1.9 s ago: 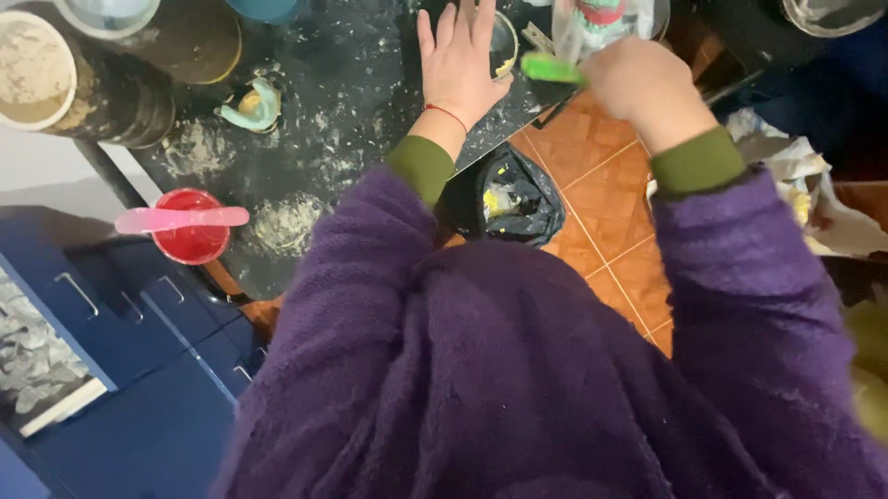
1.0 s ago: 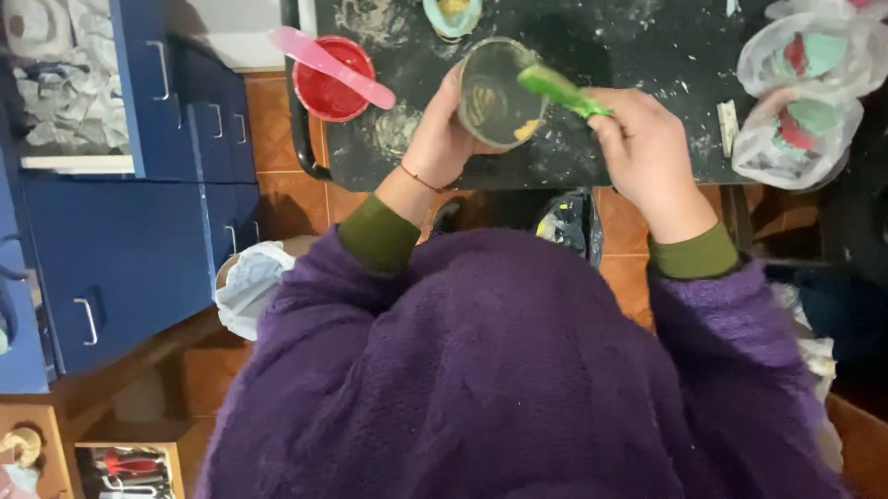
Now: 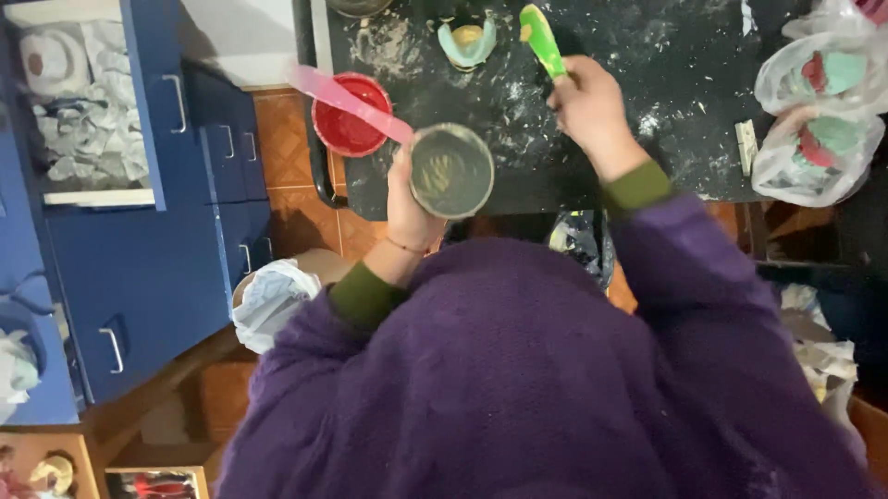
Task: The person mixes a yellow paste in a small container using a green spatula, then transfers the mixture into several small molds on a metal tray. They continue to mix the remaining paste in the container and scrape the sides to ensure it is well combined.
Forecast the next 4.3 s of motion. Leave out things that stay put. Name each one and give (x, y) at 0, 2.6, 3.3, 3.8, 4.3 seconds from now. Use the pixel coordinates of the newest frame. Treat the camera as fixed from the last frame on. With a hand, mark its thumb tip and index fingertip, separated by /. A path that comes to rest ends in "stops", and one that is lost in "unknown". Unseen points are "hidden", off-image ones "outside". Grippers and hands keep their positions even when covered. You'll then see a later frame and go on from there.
green spatula: (548, 50) (525, 15) (540, 15) (522, 15) (506, 15)
small grey mixing cup: (450, 171) (507, 122) (501, 122) (504, 127) (507, 129)
left hand: (396, 149)/(431, 130) (515, 92)/(508, 70) (500, 90)/(496, 70) (507, 96)/(503, 81) (511, 97)/(506, 88)
right hand: (558, 77)/(546, 72) (569, 10)/(560, 5) (551, 33)/(550, 26) unknown

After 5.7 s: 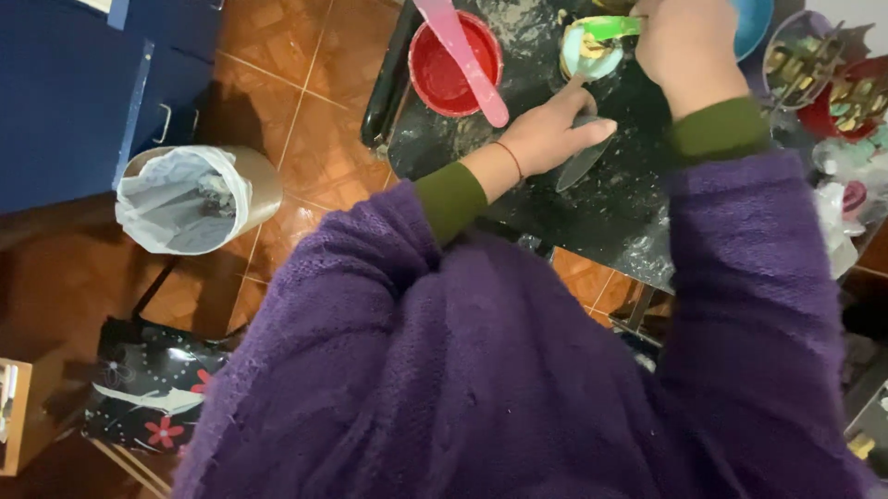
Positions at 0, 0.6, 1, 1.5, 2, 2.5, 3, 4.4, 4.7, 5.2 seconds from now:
green spatula: (617, 26) (556, 20) hidden hidden hidden (599, 42) (602, 50) (616, 165) (562, 154) (598, 137)
small grey mixing cup: (580, 152) (569, 155) (564, 153) (566, 148) (563, 151) (572, 147) (572, 147) (537, 113) (516, 102) (515, 112)
left hand: (607, 128)/(585, 118) (598, 125)/(572, 121) (593, 119)/(566, 112) (594, 114)/(567, 99) (595, 126)/(572, 102) (598, 121)/(576, 86) (598, 118)/(582, 79) (511, 55)/(555, 68) (495, 39)/(530, 41) (512, 82)/(531, 43)
right hand: (654, 25)/(641, 15) (589, 6)/(582, 4) outside (557, 23)/(557, 13) unknown

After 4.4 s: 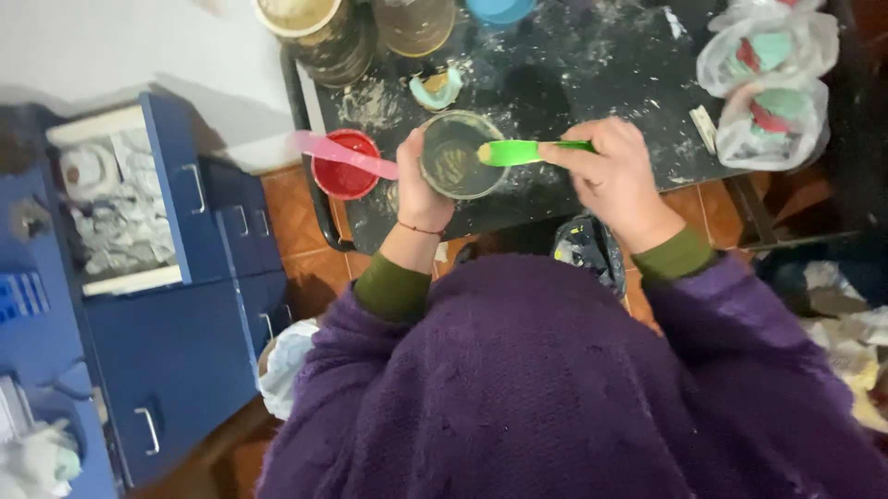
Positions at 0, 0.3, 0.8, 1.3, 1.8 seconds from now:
green spatula: (530, 151) (488, 169) (485, 142) (427, 197) (454, 99)
small grey mixing cup: (461, 154) (441, 156) (431, 163) (393, 146) (409, 193)
left hand: (415, 130)/(452, 118) (396, 128)/(425, 114) (409, 146)/(415, 116) (366, 163)/(357, 118) (378, 174)/(394, 157)
right hand: (574, 163)/(543, 150) (517, 171)/(508, 156) (516, 155)/(512, 133) (450, 218)/(431, 204) (464, 129)/(457, 109)

